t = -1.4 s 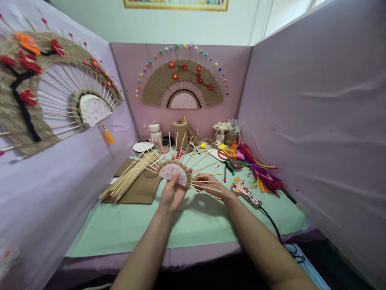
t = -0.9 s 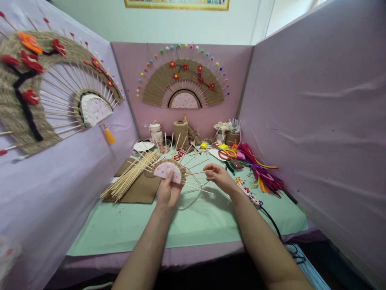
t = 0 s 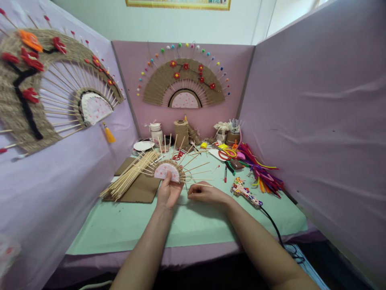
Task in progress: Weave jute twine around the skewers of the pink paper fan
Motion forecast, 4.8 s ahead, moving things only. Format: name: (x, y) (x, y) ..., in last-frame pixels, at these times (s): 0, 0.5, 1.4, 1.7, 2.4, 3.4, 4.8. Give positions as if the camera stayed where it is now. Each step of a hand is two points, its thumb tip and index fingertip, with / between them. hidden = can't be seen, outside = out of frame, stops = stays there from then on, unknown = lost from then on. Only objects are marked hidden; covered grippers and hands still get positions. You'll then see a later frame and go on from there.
jute twine strand: (188, 188) (189, 189) (191, 185) (190, 184) (199, 183) (192, 182) (205, 175)
left hand: (170, 171)/(173, 164) (181, 176)/(181, 164) (179, 171)/(180, 169) (177, 171)/(179, 169) (172, 169)/(170, 166) (173, 170)/(175, 169) (172, 170)/(172, 168)
right hand: (189, 196)/(191, 198) (192, 197)/(192, 201) (193, 192)/(195, 194) (193, 192)/(194, 194) (211, 166)/(212, 165) (186, 196)/(184, 198) (211, 163)/(211, 164)

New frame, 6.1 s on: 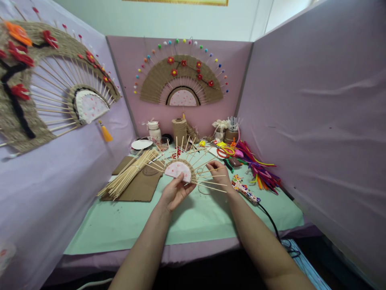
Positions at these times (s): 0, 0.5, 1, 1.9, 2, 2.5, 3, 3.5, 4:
pink paper fan with skewers: (179, 168) (180, 169) (178, 168) (170, 167) (171, 167) (189, 173) (188, 173) (188, 173) (182, 170)
left hand: (184, 173)/(188, 170) (185, 174)/(188, 171) (183, 173)/(187, 171) (176, 170)/(178, 168) (177, 171)/(179, 168) (193, 179)/(199, 178) (192, 179)/(195, 177) (191, 178)/(196, 179) (186, 174)/(191, 175)
right hand: (207, 164)/(207, 167) (209, 163)/(209, 165) (212, 160)/(212, 162) (214, 161)/(213, 162) (213, 161)/(212, 163) (205, 164)/(206, 167) (207, 164)/(207, 166) (210, 161)/(211, 163) (213, 160)/(214, 163)

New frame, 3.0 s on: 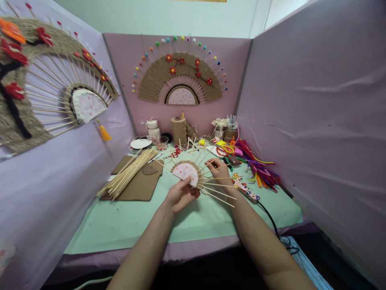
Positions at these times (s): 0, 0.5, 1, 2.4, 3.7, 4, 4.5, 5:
left hand: (192, 177)/(194, 176) (191, 177)/(196, 178) (185, 173)/(190, 173) (194, 179)/(198, 178) (193, 180)/(195, 175) (195, 184)/(199, 178) (192, 179)/(192, 172) (187, 177)/(185, 172)
right hand: (206, 162)/(207, 165) (210, 159)/(210, 162) (212, 159)/(213, 161) (208, 161)/(208, 163) (210, 160)/(210, 162) (207, 162)/(206, 164) (209, 161)/(210, 161) (219, 157)/(221, 155)

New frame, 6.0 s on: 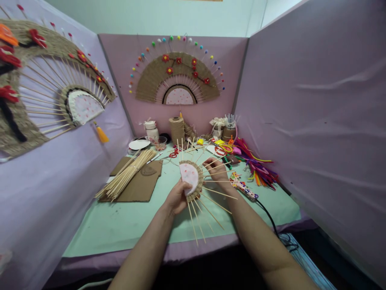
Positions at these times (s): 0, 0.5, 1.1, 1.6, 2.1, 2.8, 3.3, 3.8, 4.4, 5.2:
pink paper fan with skewers: (191, 176) (189, 178) (187, 177) (182, 175) (183, 176) (194, 187) (195, 188) (194, 187) (186, 182) (195, 192)
jute twine strand: (201, 164) (200, 165) (202, 165) (209, 168) (209, 167) (198, 166) (198, 166) (199, 167) (206, 165) (199, 167)
left hand: (193, 185)/(196, 175) (192, 181)/(196, 177) (191, 179)/(193, 175) (185, 175)/(187, 171) (186, 176)/(188, 173) (197, 190)/(201, 184) (197, 192)/(199, 185) (198, 191)/(199, 183) (189, 182)/(190, 176) (197, 196)/(201, 187)
right hand: (204, 163)/(204, 164) (204, 163)/(204, 163) (207, 160)/(208, 159) (216, 156)/(219, 153) (218, 155)/(219, 153) (203, 162)/(204, 163) (203, 162)/(204, 162) (205, 161)/(207, 161) (218, 155)/(219, 151) (205, 160)/(207, 160)

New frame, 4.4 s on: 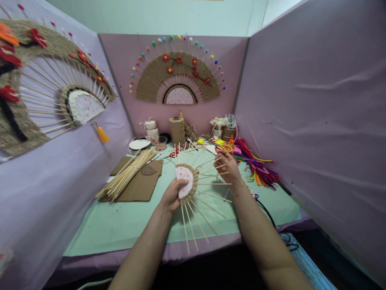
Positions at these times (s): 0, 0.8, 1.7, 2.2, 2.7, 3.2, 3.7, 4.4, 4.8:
pink paper fan with skewers: (186, 181) (195, 192) (197, 196) (196, 193) (199, 196) (199, 199) (198, 200) (194, 205) (193, 202)
jute twine strand: (206, 165) (200, 167) (198, 168) (203, 168) (205, 167) (200, 167) (187, 166) (194, 168) (199, 169)
left hand: (189, 182)/(190, 175) (198, 195)/(201, 186) (201, 197)/(204, 193) (199, 192)/(201, 188) (202, 196)/(204, 192) (203, 200)/(206, 196) (201, 196)/(202, 195) (200, 191)/(200, 189) (200, 188)/(198, 185)
right hand: (218, 154)/(220, 151) (206, 160)/(208, 160) (203, 162)/(205, 161) (216, 155)/(218, 152) (224, 153)/(227, 151) (210, 159)/(212, 159) (195, 169)/(195, 169) (199, 166)/(199, 166) (207, 160)/(208, 159)

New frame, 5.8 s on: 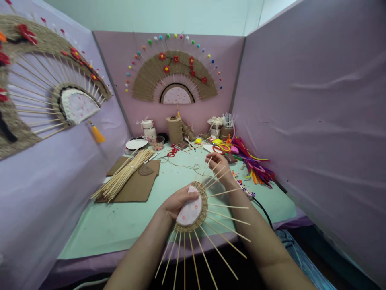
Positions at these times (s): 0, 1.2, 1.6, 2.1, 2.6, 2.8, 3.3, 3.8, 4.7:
pink paper fan with skewers: (192, 207) (193, 210) (192, 204) (193, 208) (196, 213) (199, 215) (198, 209) (189, 193) (185, 192)
jute twine strand: (197, 168) (190, 167) (197, 168) (197, 167) (197, 167) (189, 166) stops
left hand: (200, 194)/(200, 191) (201, 189)/(202, 187) (198, 185)/(199, 182) (202, 189)/(203, 187) (206, 194)/(208, 192) (208, 197)/(210, 194) (204, 190)/(200, 189) (189, 176)/(182, 171) (182, 172)/(179, 169)
right hand: (205, 159)/(207, 157) (194, 166)/(194, 165) (208, 158)/(208, 154) (214, 156)/(217, 151) (207, 159)/(208, 156) (192, 170)/(193, 168) (185, 179)/(185, 178) (192, 175)/(191, 176) (194, 166)/(195, 170)

